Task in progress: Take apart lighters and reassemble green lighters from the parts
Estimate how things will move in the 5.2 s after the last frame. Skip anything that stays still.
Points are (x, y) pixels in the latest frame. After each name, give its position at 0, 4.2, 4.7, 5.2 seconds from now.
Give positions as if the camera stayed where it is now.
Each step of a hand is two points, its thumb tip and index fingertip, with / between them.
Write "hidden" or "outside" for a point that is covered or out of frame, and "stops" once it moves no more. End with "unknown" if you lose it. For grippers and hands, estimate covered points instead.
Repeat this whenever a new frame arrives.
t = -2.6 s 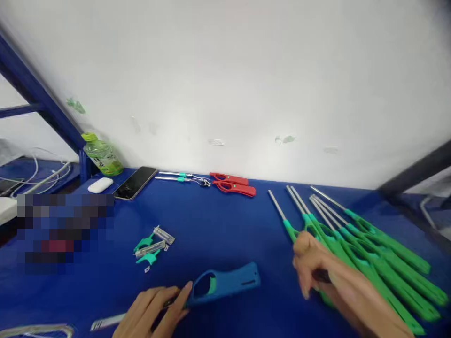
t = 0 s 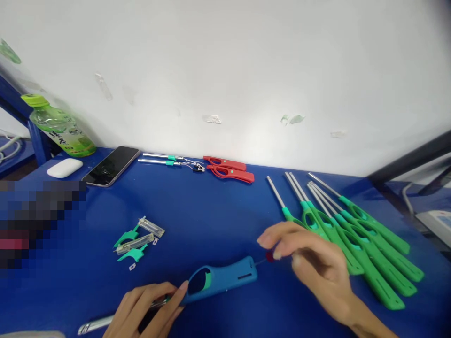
small screwdriver: (271, 255) (289, 246) (272, 261) (273, 254)
right hand: (286, 251)/(272, 252) (292, 250)/(289, 240) (255, 259)/(251, 270) (253, 255)/(254, 265)

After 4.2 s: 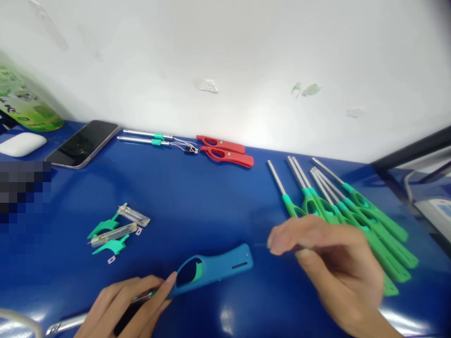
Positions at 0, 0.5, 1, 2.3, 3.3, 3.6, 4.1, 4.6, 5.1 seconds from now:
blue lighter casing, front half: hidden hidden (216, 266) (214, 272) (210, 277) (208, 281) (223, 297) (226, 286) (220, 279)
small screwdriver: (300, 247) (269, 252) (270, 245) (188, 214) (150, 227) (147, 228) (256, 278) (305, 237) (285, 244)
metal nozzle tube with wires: hidden hidden (81, 320) (76, 329) outside outside outside outside (104, 319)
green trigger piece: hidden hidden (201, 267) (200, 268) (196, 274) (195, 276) (220, 293) (220, 282) (224, 279)
right hand: (300, 249)/(302, 242) (250, 249)/(245, 260) (248, 245)/(248, 256) (168, 230)/(169, 232) (127, 249)/(128, 225) (121, 246)/(130, 227) outside/(247, 298) (241, 290)/(227, 277) (214, 310)/(212, 259)

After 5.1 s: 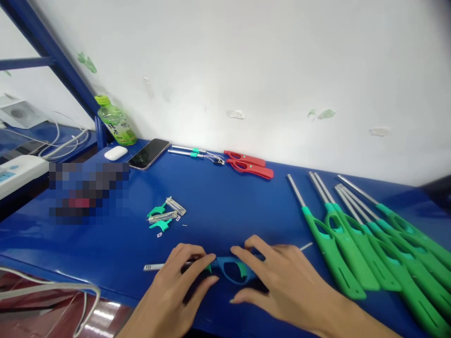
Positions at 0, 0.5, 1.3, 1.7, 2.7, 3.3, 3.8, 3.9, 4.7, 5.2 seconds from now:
blue lighter casing, front half: (240, 269) (241, 273) (240, 274) (245, 263) (267, 223) stops
blue lighter casing, back half: hidden hidden hidden (242, 283) (253, 283) (248, 282) (263, 281) (267, 282) (254, 275) (254, 275)
small screwdriver: (303, 248) (296, 255) (298, 263) (292, 274) (315, 262) (316, 260) (320, 257) (320, 255) (316, 285) (279, 214)
metal nozzle tube with wires: (159, 267) (159, 266) (158, 267) (160, 269) (180, 263) (209, 262) (189, 262) (191, 261) (188, 265) (188, 265)
green trigger piece: (242, 270) (243, 274) (244, 277) (244, 276) (243, 273) (215, 249) (211, 243) stops
clear gas tank: hidden hidden hidden hidden (264, 267) (264, 264) (266, 259) (268, 257) (263, 271) (219, 235)
left hand: (209, 270)/(217, 255) (202, 262)/(212, 260) (204, 265)/(212, 262) (205, 265)/(214, 265) (217, 281)/(235, 264) (197, 263)/(209, 247) (230, 269)/(251, 261) (229, 268)/(250, 262) (226, 272)/(247, 271) (183, 240)/(189, 244)
right hand: (233, 296)/(233, 251) (231, 282)/(232, 262) (235, 278)/(234, 260) (250, 270)/(245, 251) (277, 268)/(267, 263) (279, 267)/(268, 260) (284, 260)/(271, 254) (291, 257)/(272, 253) (280, 274)/(263, 263) (221, 239)/(221, 234)

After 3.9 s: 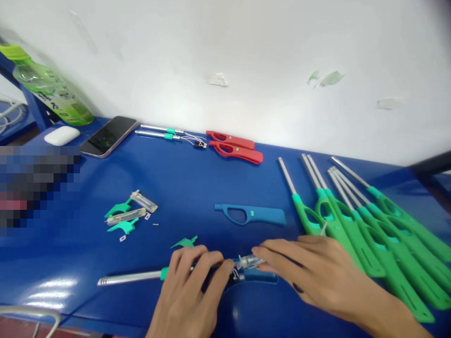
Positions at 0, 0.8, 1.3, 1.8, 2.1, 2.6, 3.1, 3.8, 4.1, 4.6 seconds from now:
blue lighter casing, front half: (254, 215) (254, 215) (254, 215) (254, 215) (254, 215) (254, 215) (254, 215) (254, 215) (254, 215) (243, 215)
blue lighter casing, back half: (250, 277) (237, 271) (237, 271) (236, 276) (234, 273) (236, 275) (228, 272) (237, 180) (233, 174) (234, 176)
small screwdriver: (311, 258) (305, 306) (265, 210) (316, 249) (299, 277) (301, 276) (323, 268) (321, 236) (321, 226) (320, 212)
metal nozzle tube with wires: (155, 275) (139, 294) (139, 294) (144, 293) (159, 280) (155, 287) (122, 251) (150, 148) (153, 146) (156, 146)
clear gas tank: (250, 261) (242, 282) (196, 235) (181, 214) stops
small metal clip: hidden hidden (158, 242) (155, 246) stops
left hand: (207, 271)/(231, 264) (201, 281)/(225, 279) (145, 251)/(156, 251) (164, 280)/(179, 258) (167, 285)/(190, 275) (184, 278)/(201, 269) (173, 225)/(185, 226) (173, 153)/(172, 142) stops
right hand: (277, 264)/(255, 253) (262, 291)/(244, 273) (194, 244)/(197, 234) (230, 287)/(227, 250) (246, 282)/(238, 258) (249, 283)/(238, 258) (247, 286)/(238, 258) (247, 182)/(249, 173) (246, 194)/(246, 181) (252, 211)/(256, 205)

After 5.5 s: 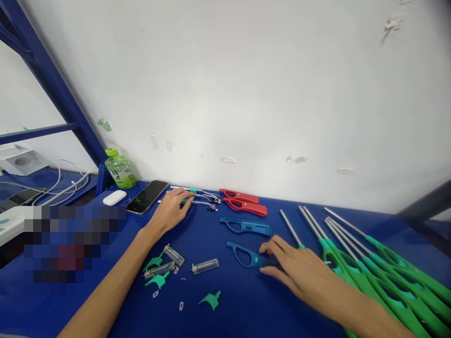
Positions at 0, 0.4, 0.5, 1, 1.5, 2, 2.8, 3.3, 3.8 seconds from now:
blue lighter casing, front half: (255, 258) (252, 282) (252, 281) (247, 225) (244, 226) (244, 217) (250, 218) stops
small screwdriver: (325, 264) (313, 267) (315, 267) (313, 224) (296, 222) (296, 217) outside outside (324, 314)
green long-neck lighter: (303, 249) (303, 249) (303, 249) (303, 249) (303, 249) (303, 249) (330, 290) outside outside
left hand: (196, 202)/(195, 194) (196, 203)/(195, 193) (196, 203)/(194, 193) (196, 203)/(194, 193) (195, 203)/(194, 194) (195, 203)/(194, 194) (216, 280)/(223, 276) (231, 309)/(250, 293) outside/(214, 306)
right hand: (265, 269)/(261, 254) (258, 285)/(258, 269) (258, 282)/(257, 267) (256, 232)/(258, 223) (252, 233)/(250, 221) (252, 223)/(252, 211) (321, 288)/(316, 275) outside/(309, 324) (323, 301)/(300, 325)

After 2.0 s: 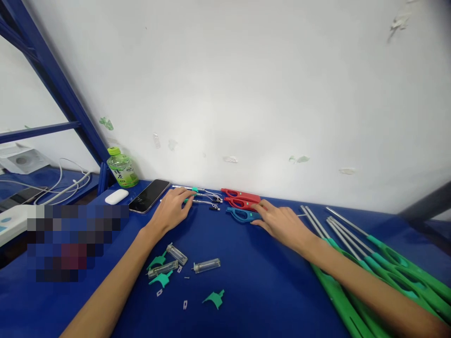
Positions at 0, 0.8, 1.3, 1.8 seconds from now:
small screwdriver: (299, 216) outside outside (331, 313)
green long-neck lighter: (327, 284) (321, 280) (313, 315) (223, 324)
left hand: (197, 202)/(196, 192) (219, 278)/(226, 275) (236, 307)/(254, 291) outside/(219, 304)
right hand: (255, 222)/(255, 210) (324, 287)/(319, 274) outside/(314, 322) (330, 299)/(307, 323)

